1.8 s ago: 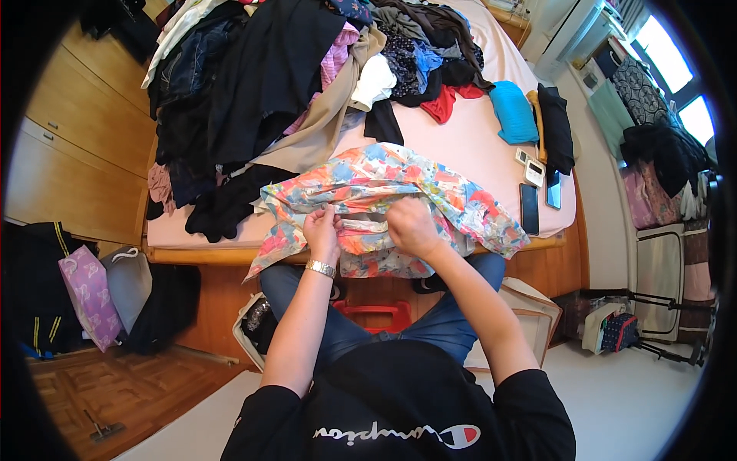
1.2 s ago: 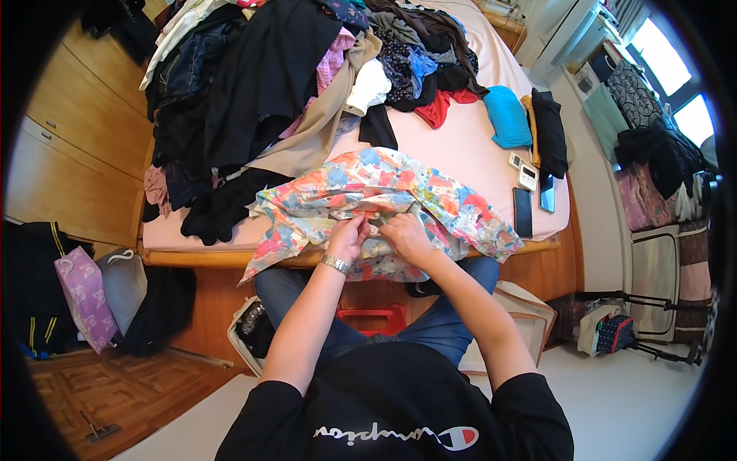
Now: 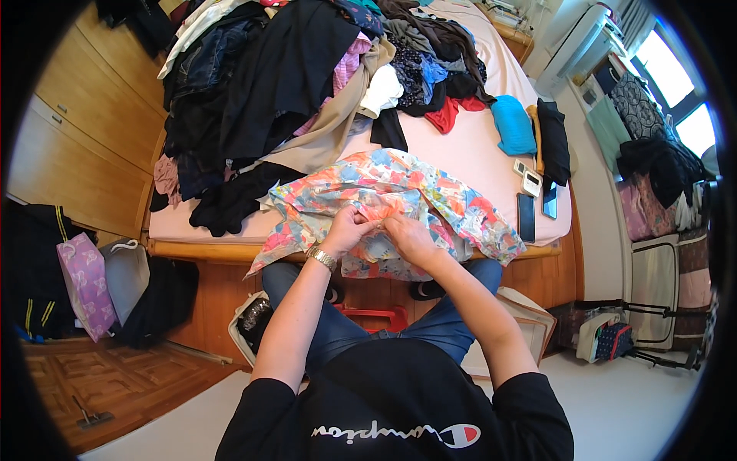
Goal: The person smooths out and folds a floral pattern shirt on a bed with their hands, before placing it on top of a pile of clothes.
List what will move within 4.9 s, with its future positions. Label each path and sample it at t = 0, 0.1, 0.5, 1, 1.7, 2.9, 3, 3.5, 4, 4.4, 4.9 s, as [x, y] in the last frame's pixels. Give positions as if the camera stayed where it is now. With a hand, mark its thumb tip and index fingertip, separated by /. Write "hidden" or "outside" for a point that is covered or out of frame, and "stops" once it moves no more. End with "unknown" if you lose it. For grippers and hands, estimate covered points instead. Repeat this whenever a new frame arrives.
right hand: [388, 233]/[389, 229] [386, 230]/[389, 227] [383, 221]/[384, 220] [386, 231]/[388, 226] [387, 227]/[388, 224] [386, 216]/[388, 213] [386, 217]/[387, 214] [384, 225]/[387, 218] [385, 224]/[389, 221] [391, 227]/[388, 222] [393, 222]/[392, 216]

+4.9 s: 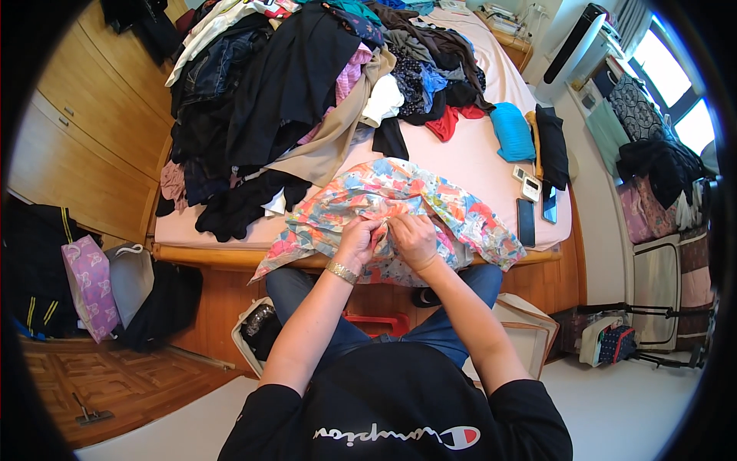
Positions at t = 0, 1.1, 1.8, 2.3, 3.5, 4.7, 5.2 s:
left hand: [377, 219]/[378, 216] [382, 219]/[381, 223] [366, 244]/[364, 245] [364, 229]/[365, 237] [355, 211]/[362, 208] [308, 191]/[302, 195] [364, 231]/[367, 230]
right hand: [393, 228]/[392, 221] [395, 234]/[394, 228] [402, 234]/[405, 230] [402, 239]/[408, 238] [373, 250]/[375, 240] [402, 231]/[404, 230] [399, 233]/[401, 232]

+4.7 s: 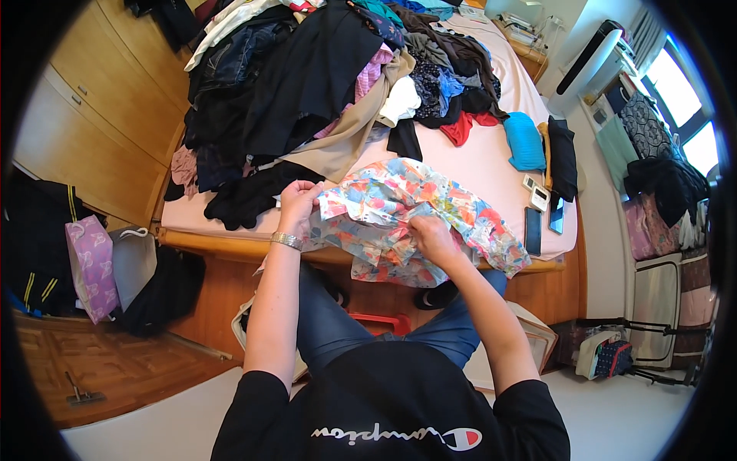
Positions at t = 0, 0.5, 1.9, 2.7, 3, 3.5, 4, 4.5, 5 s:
left hand: [322, 184]/[316, 188] [375, 229]/[377, 227] [381, 221]/[381, 218] [388, 222]/[392, 222] [387, 221]/[389, 223] [396, 222]/[396, 225] [393, 217]/[397, 220] stops
right hand: [413, 230]/[415, 229] [409, 233]/[412, 232] [401, 243]/[404, 239] [400, 228]/[401, 224] [400, 226]/[401, 223] [401, 224]/[401, 220] [399, 219]/[398, 216] [398, 219]/[398, 215] [399, 219]/[405, 215]

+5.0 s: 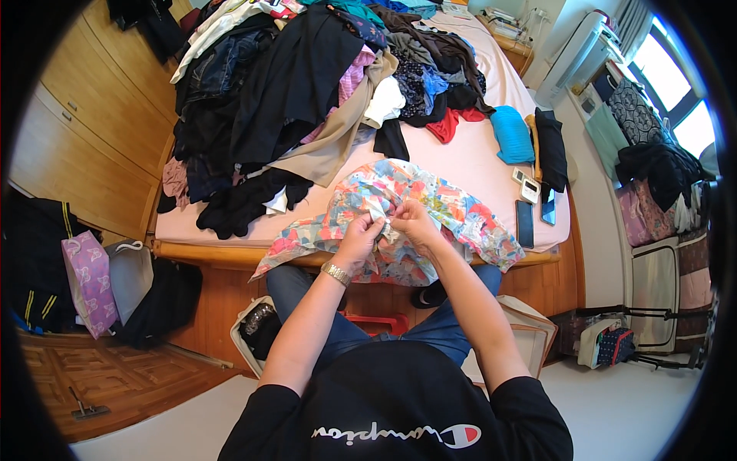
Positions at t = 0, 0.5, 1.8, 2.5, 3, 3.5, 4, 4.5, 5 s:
floral pattern shirt: [390, 216] [389, 218] [384, 222] [383, 221] [383, 222] [384, 221] [395, 219] [407, 219] [407, 220]
left hand: [383, 219]/[389, 219] [358, 211]/[367, 223] [343, 232]/[346, 229] [354, 229]/[354, 224] [360, 234]/[357, 227] [361, 231]/[358, 229] [362, 232]/[358, 221] [357, 231]/[353, 222] [364, 234]/[356, 223]
right hand: [389, 219]/[395, 215] [405, 219]/[408, 214] [375, 243]/[375, 239] [380, 253]/[374, 249] [369, 238]/[372, 236] [371, 236]/[373, 232] [372, 237]/[372, 232] [367, 241]/[372, 239] [367, 237]/[368, 232]

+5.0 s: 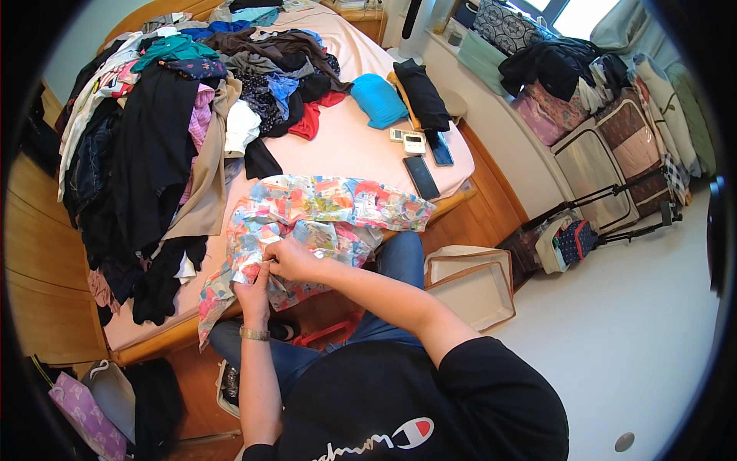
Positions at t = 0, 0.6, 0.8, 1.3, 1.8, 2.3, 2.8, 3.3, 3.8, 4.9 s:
floral pattern shirt: [299, 230] [297, 232] [292, 237] [290, 235] [288, 236] stops
left hand: [265, 264]/[256, 256] [264, 263]/[260, 259] [270, 258]/[268, 259] [267, 257]/[266, 262] [265, 258]/[264, 258] [268, 261]/[261, 253] [267, 261]/[259, 253] [296, 271]/[295, 267] [313, 283]/[315, 276] [246, 260]/[251, 255]
right hand: [270, 265]/[269, 260] [270, 263]/[274, 262] [275, 256]/[276, 256] [275, 254]/[274, 255] [275, 256]/[274, 252] [274, 256]/[278, 246] [279, 257]/[279, 251] [265, 266]/[258, 255] [286, 270]/[283, 264] [280, 226]/[276, 230]

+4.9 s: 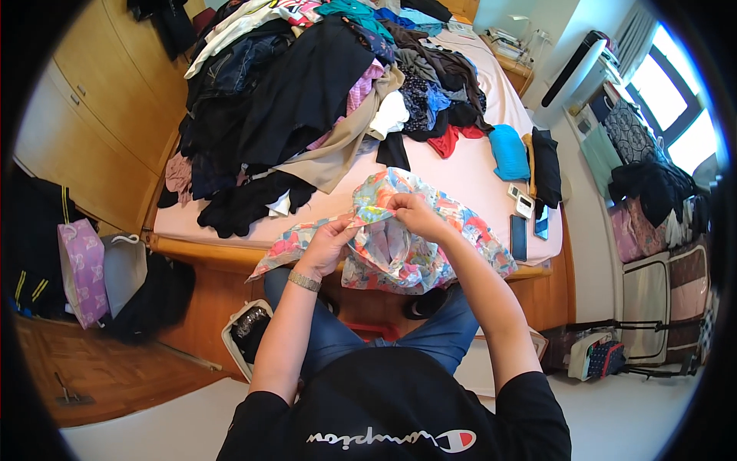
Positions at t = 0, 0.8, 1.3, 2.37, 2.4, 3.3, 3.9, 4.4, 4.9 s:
left hand: [355, 227]/[361, 225] [357, 236]/[363, 240] [339, 235]/[344, 234] [367, 235]/[365, 219] [364, 235]/[364, 218] [331, 230]/[332, 208] [351, 217]/[355, 203] [350, 216]/[353, 203] [340, 186]/[347, 175]
right hand: [397, 215]/[392, 217] [393, 204]/[383, 212] [405, 199]/[396, 205] [409, 189]/[397, 183] [407, 192]/[395, 186] [413, 224]/[405, 214] [391, 249]/[389, 243] [394, 231]/[402, 222] [438, 153]/[433, 150]

